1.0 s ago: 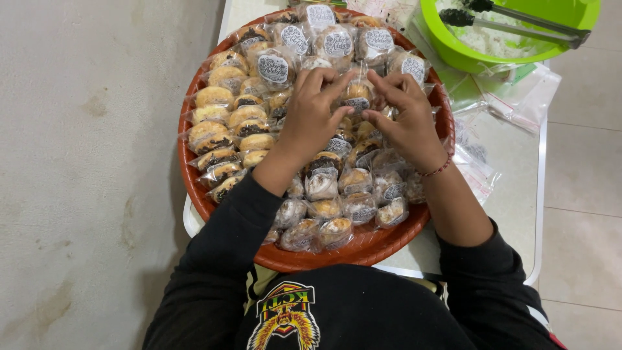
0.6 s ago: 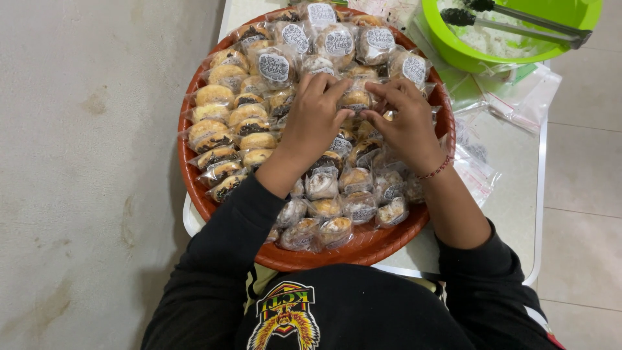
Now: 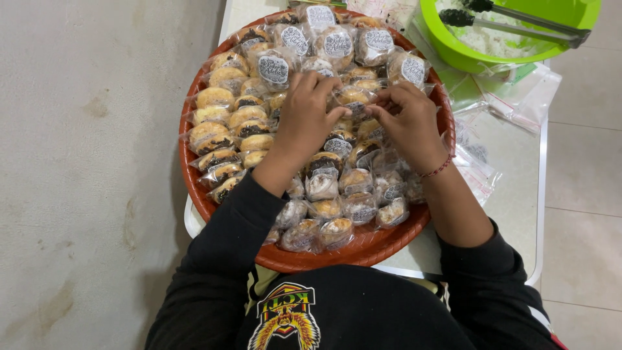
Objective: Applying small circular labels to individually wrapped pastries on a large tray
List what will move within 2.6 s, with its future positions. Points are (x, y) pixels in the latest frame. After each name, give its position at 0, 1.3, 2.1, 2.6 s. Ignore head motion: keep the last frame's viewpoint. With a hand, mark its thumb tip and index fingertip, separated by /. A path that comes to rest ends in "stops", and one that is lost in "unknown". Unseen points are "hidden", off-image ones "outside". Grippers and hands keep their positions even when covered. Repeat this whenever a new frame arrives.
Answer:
wrapped round pastry with label: (355, 100) (365, 81) (361, 76) (361, 76)
left hand: (343, 109)/(338, 88) (347, 98)/(342, 57) (345, 110)/(361, 87) (347, 116)/(361, 87)
right hand: (364, 108)/(374, 99) (384, 91)/(396, 87) (375, 100)/(365, 89) (374, 105)/(364, 87)

